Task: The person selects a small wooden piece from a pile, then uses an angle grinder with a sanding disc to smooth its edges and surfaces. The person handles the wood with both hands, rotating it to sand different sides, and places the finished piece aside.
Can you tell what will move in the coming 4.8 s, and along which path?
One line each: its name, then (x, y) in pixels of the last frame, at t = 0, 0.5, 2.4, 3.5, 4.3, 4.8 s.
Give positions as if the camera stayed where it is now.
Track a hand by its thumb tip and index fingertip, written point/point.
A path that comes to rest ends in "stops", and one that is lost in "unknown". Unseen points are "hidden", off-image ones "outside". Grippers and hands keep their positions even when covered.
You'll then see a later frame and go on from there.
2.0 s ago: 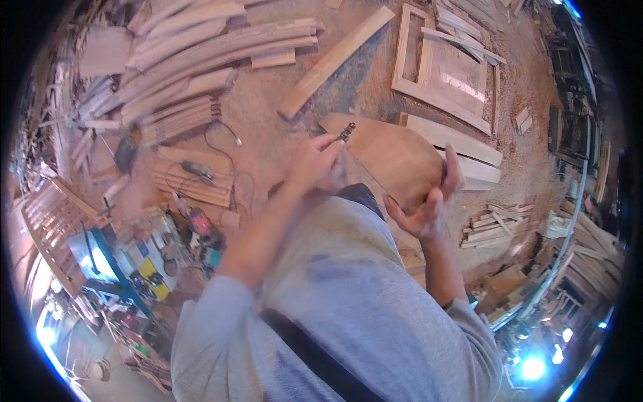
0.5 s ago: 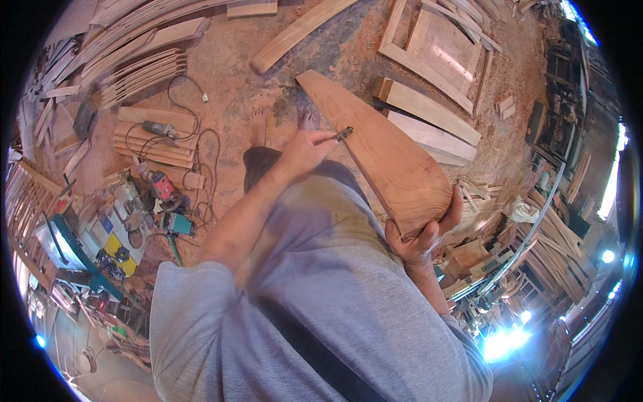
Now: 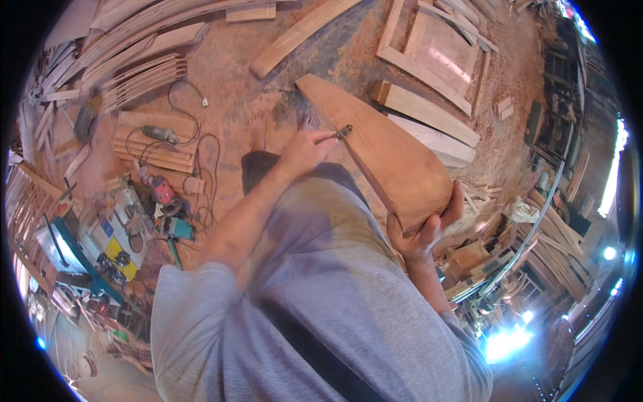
curved tapered wooden piece: (387, 161) (374, 82) hidden (349, 99) (349, 99) hidden
small dark metal marking tool: (342, 133) hidden (312, 311) hidden hidden hidden
left hand: (334, 143)/(335, 140) (287, 104)/(290, 111) (333, 281)/(335, 281) (330, 254)/(327, 251) (277, 244)/(274, 239) (241, 226)/(241, 223)
right hand: (392, 213)/(445, 216) (391, 136)/(424, 141) (315, 310)/(311, 307) (305, 184)/(302, 172) (252, 185)/(259, 175) (190, 136)/(194, 125)

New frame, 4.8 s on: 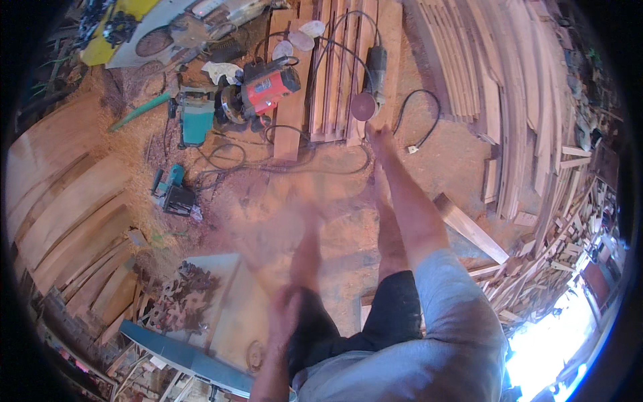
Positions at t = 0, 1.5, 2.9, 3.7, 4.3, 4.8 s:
corded angle grinder with orange sanding disc: (374, 76) outside outside (221, 357) (262, 340) (256, 324)
right hand: (363, 130)/(375, 132) outside (346, 305)/(342, 294) outside (405, 209)/(395, 207) (449, 208)/(433, 207)

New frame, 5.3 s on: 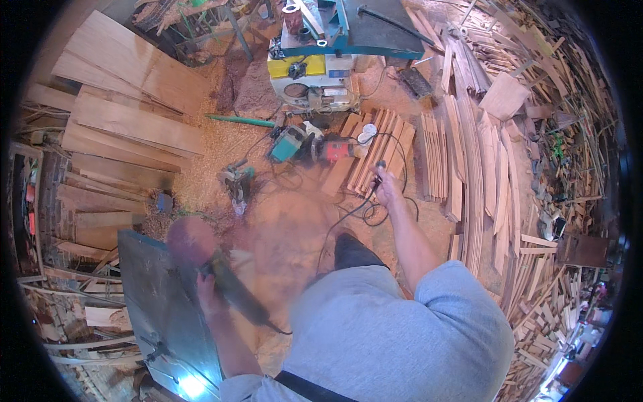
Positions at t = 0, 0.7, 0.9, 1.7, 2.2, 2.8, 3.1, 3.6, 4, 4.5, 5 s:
curved tapered wooden piece: hidden hidden hidden hidden hidden hidden (435, 342) (435, 342) (435, 342) (437, 331) (427, 331)
corded angle grinder with orange sanding disc: (221, 276) (264, 213) (269, 211) (261, 179) (260, 164) (261, 168) (273, 162) (342, 129) (432, 176) (405, 168) (397, 168)
left hand: (205, 278)/(211, 260) (249, 206)/(261, 205) (255, 203)/(267, 205) (248, 173)/(257, 170) (249, 159)/(256, 156) (250, 164)/(260, 160) (256, 147)/(271, 149) (337, 83)/(354, 108) (450, 141)/(446, 169) (437, 154)/(430, 161) (422, 158)/(420, 158)
right hand: (381, 164)/(375, 167) (343, 109)/(337, 114) (343, 111)/(342, 120) (351, 101)/(349, 101) (350, 98)/(350, 99) (356, 96)/(350, 97) (303, 135)/(299, 140) (316, 141)/(321, 135) (404, 191)/(398, 173) (487, 357)/(487, 370) (457, 355)/(468, 371)

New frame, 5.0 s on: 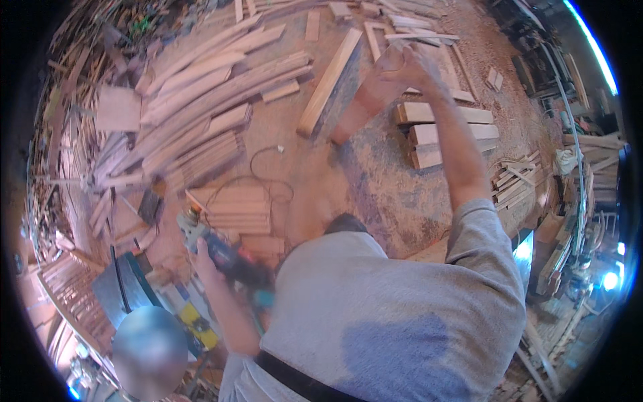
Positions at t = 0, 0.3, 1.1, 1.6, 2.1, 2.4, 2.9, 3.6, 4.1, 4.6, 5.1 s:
curved tapered wooden piece: (370, 98) (358, 108) (339, 139) (349, 140) (349, 139) (351, 150) (348, 141) (337, 143) (333, 139) (328, 138) (338, 143)
corded angle grinder with orange sanding disc: (223, 253) (216, 248) (235, 191) (294, 175) (315, 177) (327, 179) (323, 182) (306, 168) (330, 175) (331, 174) (329, 161)
left hand: (202, 239)/(203, 234) (203, 236)/(203, 232) (250, 209)/(219, 178) (305, 195)/(268, 157) (326, 198)/(292, 159) (334, 204)/(301, 158) (326, 205)/(298, 163) (320, 194)/(285, 154) (334, 200)/(308, 157) (334, 198)/(305, 151) (327, 189)/(302, 145)
right hand: (383, 77)/(400, 47) (374, 109)/(374, 74) (321, 164)/(343, 132) (321, 166)/(340, 139) (323, 159)/(339, 140) (323, 164)/(333, 144) (322, 167)/(332, 144) (322, 162)/(340, 136) (324, 166)/(337, 141) stops

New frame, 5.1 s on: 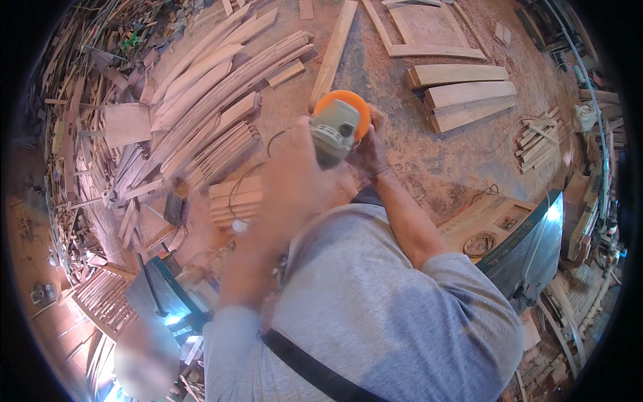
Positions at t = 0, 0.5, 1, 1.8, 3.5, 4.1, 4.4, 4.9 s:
curved tapered wooden piece: (350, 117) (348, 115) (359, 103) (354, 88) (355, 131) (372, 104) (382, 100) (381, 99)
corded angle grinder with orange sanding disc: (334, 136) (331, 147) (326, 139) (268, 135) (289, 189) (337, 156) (343, 155) (351, 160)
left hand: (336, 165)/(301, 123) (339, 172)/(304, 131) (339, 166)/(300, 128) (290, 137)/(247, 116) (288, 182)/(269, 174) (341, 147)/(322, 136) (352, 148)/(327, 133) (363, 157)/(336, 139)
right hand: (332, 145)/(347, 112) (332, 137)/(339, 113) (337, 131)/(348, 103) (349, 112)/(363, 80) (366, 74)/(388, 74) (379, 59)/(384, 69) (382, 59)/(386, 67) (385, 57)/(387, 65)

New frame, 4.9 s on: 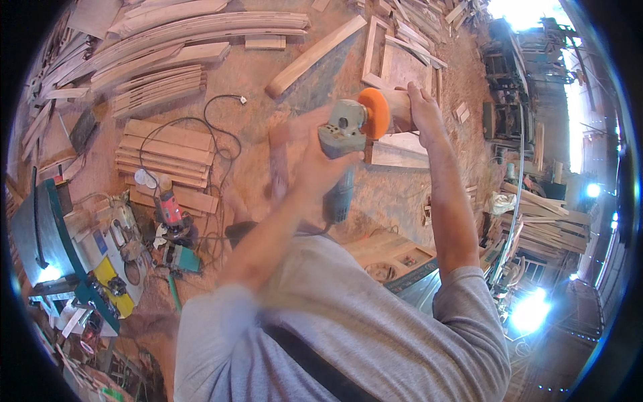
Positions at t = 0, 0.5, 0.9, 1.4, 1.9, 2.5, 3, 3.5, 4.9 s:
curved tapered wooden piece: (382, 114) (361, 114) (354, 116) (350, 117) (349, 116) (348, 118) (349, 110) (354, 102) (348, 106)
corded angle grinder with orange sanding disc: (343, 151) (77, 276) (112, 358) (107, 361) (104, 360) (103, 224) (149, 184) (240, 136) (332, 107)
left hand: (360, 154)/(335, 125) (177, 144)/(177, 138) (126, 203)/(129, 188) (111, 227)/(114, 207) (99, 232)/(103, 209) (73, 212)/(76, 188) (133, 165)/(132, 152) (256, 164)/(235, 96) (336, 136)/(322, 73)
right hand: (412, 85)/(403, 91) (412, 85)/(408, 91) (418, 84)/(409, 89) (419, 83)/(410, 91) (419, 82)/(409, 89) (404, 82)/(394, 88) (375, 106)/(389, 78) (353, 134)/(372, 86) (310, 122)/(345, 98)

